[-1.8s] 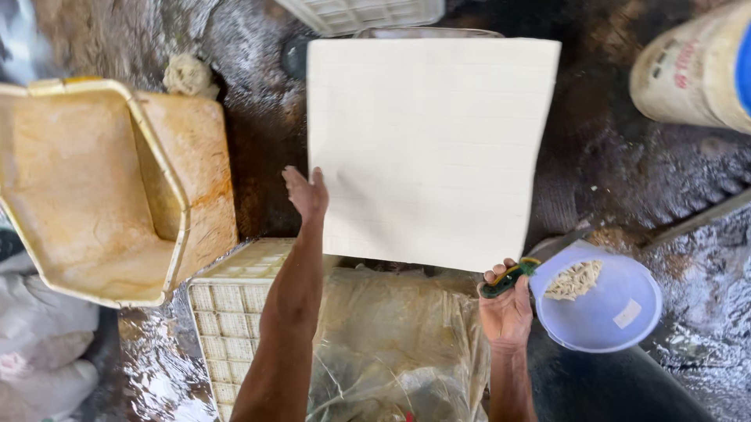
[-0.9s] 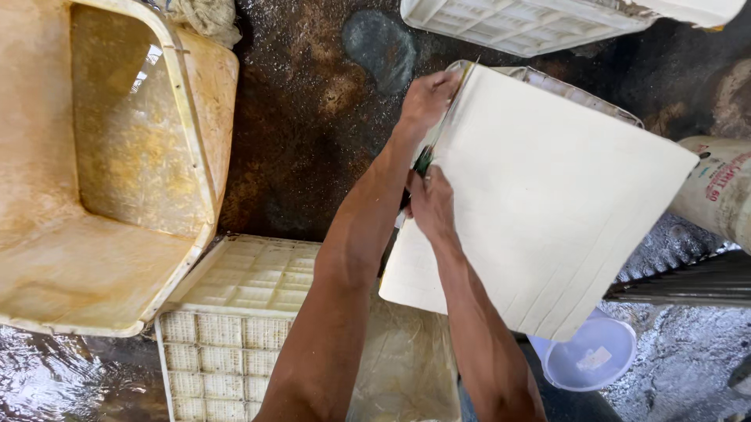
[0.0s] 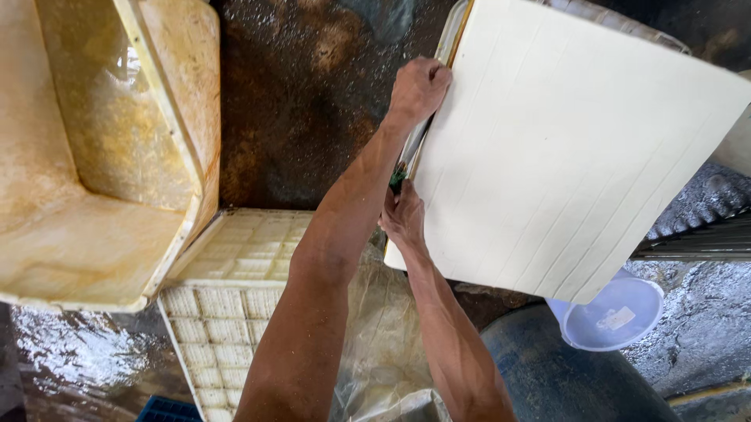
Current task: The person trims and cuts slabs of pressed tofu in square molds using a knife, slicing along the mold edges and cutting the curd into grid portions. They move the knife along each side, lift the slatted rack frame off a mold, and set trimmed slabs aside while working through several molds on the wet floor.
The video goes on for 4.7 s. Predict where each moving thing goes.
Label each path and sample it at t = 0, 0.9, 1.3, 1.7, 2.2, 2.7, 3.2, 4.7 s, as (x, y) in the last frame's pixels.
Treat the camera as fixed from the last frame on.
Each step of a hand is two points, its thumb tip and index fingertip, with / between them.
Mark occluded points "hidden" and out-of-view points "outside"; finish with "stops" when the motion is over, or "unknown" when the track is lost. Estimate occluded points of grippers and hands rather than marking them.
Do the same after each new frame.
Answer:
green-handled knife: (407, 159) (396, 286) (418, 260) (482, 270) (560, 292) (671, 395) (552, 385) (662, 62)
handful of tofu trimmings: hidden (381, 259) (387, 261) (440, 270) (525, 291) (624, 378) hidden hidden
left hand: (448, 68)/(445, 74) (364, 241)/(373, 236) (373, 245)/(376, 238) (427, 253)/(432, 249) (521, 274)/(525, 271) (632, 410)/(620, 374) (403, 258)/(402, 232) (722, 86)/(709, 94)
right hand: (380, 178)/(392, 191) (416, 311)/(419, 306) (442, 283)/(449, 277) (499, 291)/(505, 280) (579, 315)/(578, 307) (665, 396)/(663, 395) (523, 366)/(513, 368) (656, 22)/(623, 36)

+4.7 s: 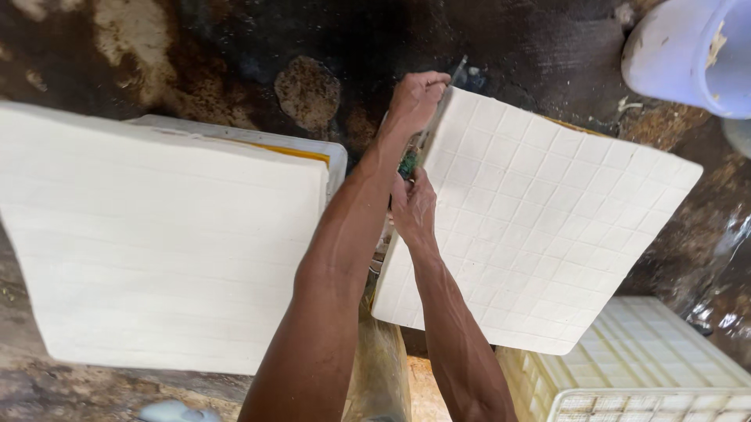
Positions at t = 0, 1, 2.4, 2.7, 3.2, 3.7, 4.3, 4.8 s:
green-handled knife: (422, 141) (369, 284) (458, 213) (236, 139) (85, 90) (140, 107) (276, 134) (347, 145)
left hand: (450, 73)/(456, 64) (401, 221)/(401, 224) (309, 192)/(297, 173) (92, 198)/(74, 182) (8, 66)/(22, 65) (97, 87)/(91, 108) (236, 117)/(217, 135) (306, 134)/(297, 145)
right hand: (393, 174)/(400, 179) (349, 307)/(361, 309) (459, 260)/(461, 247) (279, 165)/(272, 139) (114, 84)/(99, 71) (172, 115)/(158, 96) (307, 145)/(298, 124) (377, 157)/(373, 145)

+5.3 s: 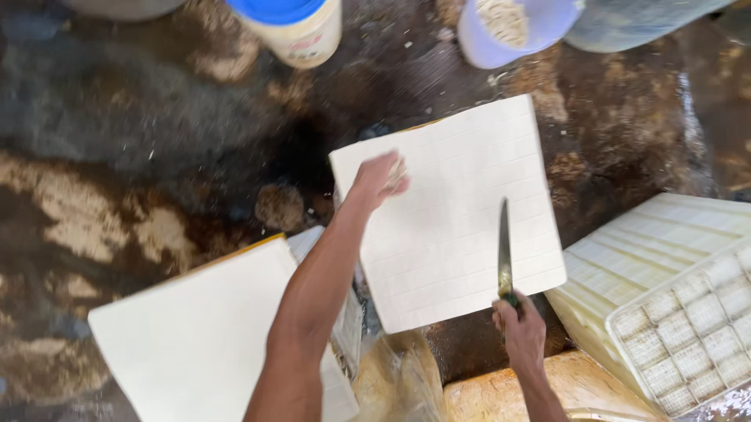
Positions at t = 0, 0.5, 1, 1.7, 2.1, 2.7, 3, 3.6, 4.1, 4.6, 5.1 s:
green-handled knife: (505, 264) (417, 272) (319, 266) (348, 335) (374, 389) (387, 416) outside (419, 401) outside (133, 342) (154, 357)
handful of tofu trimmings: (397, 173) hidden hidden hidden hidden hidden (419, 300) hidden hidden hidden (122, 310)
left hand: (397, 147)/(405, 158) (375, 137)/(363, 123) (285, 233)/(287, 232) (330, 288)/(330, 284) (357, 343)/(356, 343) (367, 390)/(362, 388) (435, 288)/(431, 296) (297, 286)/(286, 260) (118, 358)/(132, 346) (113, 292)/(121, 279) (131, 304)/(134, 295)
right hand: (498, 301)/(502, 292) (423, 308)/(422, 301) (333, 289)/(337, 282) (355, 359)/(360, 346) (382, 412)/(386, 401) outside outside outside/(390, 407) outside (120, 371)/(138, 369) (140, 390)/(152, 390)

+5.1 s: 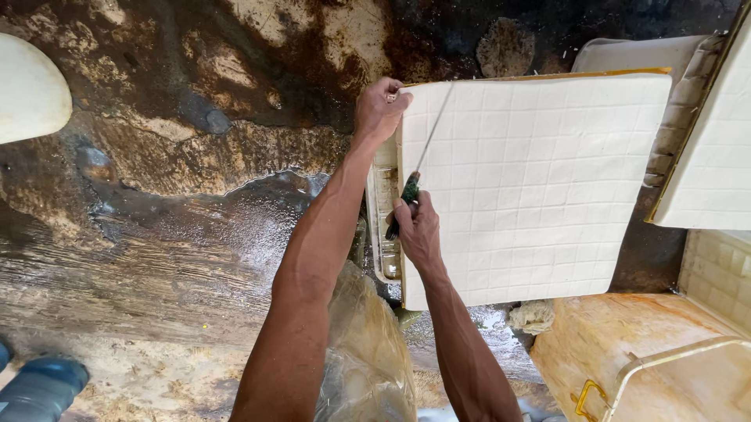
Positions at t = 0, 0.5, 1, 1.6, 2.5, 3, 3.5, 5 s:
green-handled knife: (419, 166) (395, 147) (398, 226) (399, 319) (505, 334) (547, 293) (505, 280) hidden
handful of tofu trimmings: (391, 96) hidden hidden (392, 278) (492, 311) hidden hidden (329, 319)
left hand: (416, 90)/(408, 82) (404, 73)/(409, 70) (407, 149)/(411, 159) (401, 263)/(401, 259) (505, 313)/(506, 308) unknown
right hand: (398, 199)/(402, 204) (380, 180)/(388, 184) (383, 253)/(396, 251) (388, 342)/(397, 337) (481, 350)/(471, 345) (531, 299)/(518, 300) (484, 290)/(477, 292) unknown

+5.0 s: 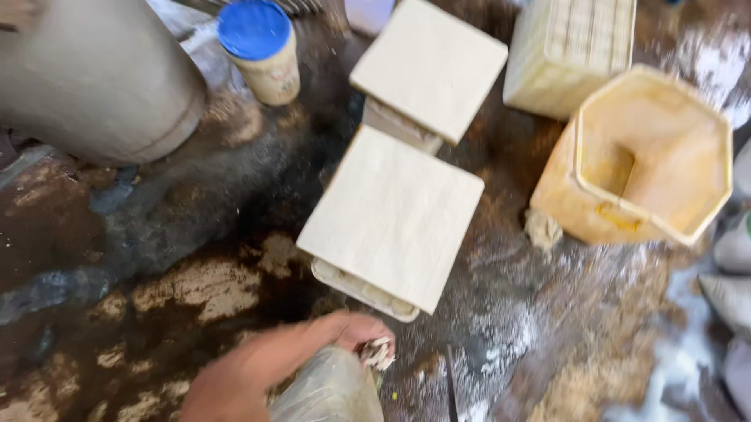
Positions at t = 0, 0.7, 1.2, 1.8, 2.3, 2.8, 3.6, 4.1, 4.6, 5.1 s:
green-handled knife: hidden (316, 205) (349, 125) (373, 71) (364, 73) (363, 48) outside (427, 73) (304, 207) (321, 248)
slatted metal cutting rack: hidden outside outside outside outside outside outside outside (388, 150) (395, 203)
handful of tofu trimmings: (377, 353) (212, 232) (266, 93) outside hidden hidden hidden hidden hidden hidden
left hand: (391, 339)/(390, 355) (207, 223)/(218, 220) (265, 77)/(272, 78) outside (304, 1)/(288, 2) outside outside outside (412, 75)/(413, 77) (424, 137)/(427, 138)

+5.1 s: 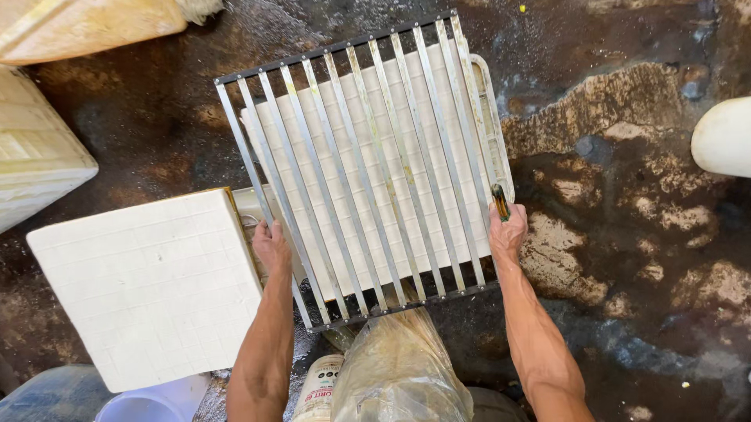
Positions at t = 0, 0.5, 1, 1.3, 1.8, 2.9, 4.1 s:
green-handled knife: (500, 203) (501, 204) (539, 160) (475, 78) (528, 269) (490, 174) (474, 239)
slatted metal cutting rack: (364, 173) (363, 174) (360, 177) (373, 177) (380, 172) (400, 164) (418, 154)
left hand: (276, 214)/(271, 209) (288, 213)/(282, 203) (310, 274)/(299, 274) (315, 274)/(303, 273) (323, 273)/(315, 271) (335, 287)/(330, 279) (346, 289)/(340, 279)
right hand: (492, 201)/(500, 199) (493, 200)/(499, 194) (534, 156)/(537, 142) (465, 71)/(469, 59) (511, 251)/(510, 243) (470, 166)/(476, 182) (450, 218)/(458, 231)

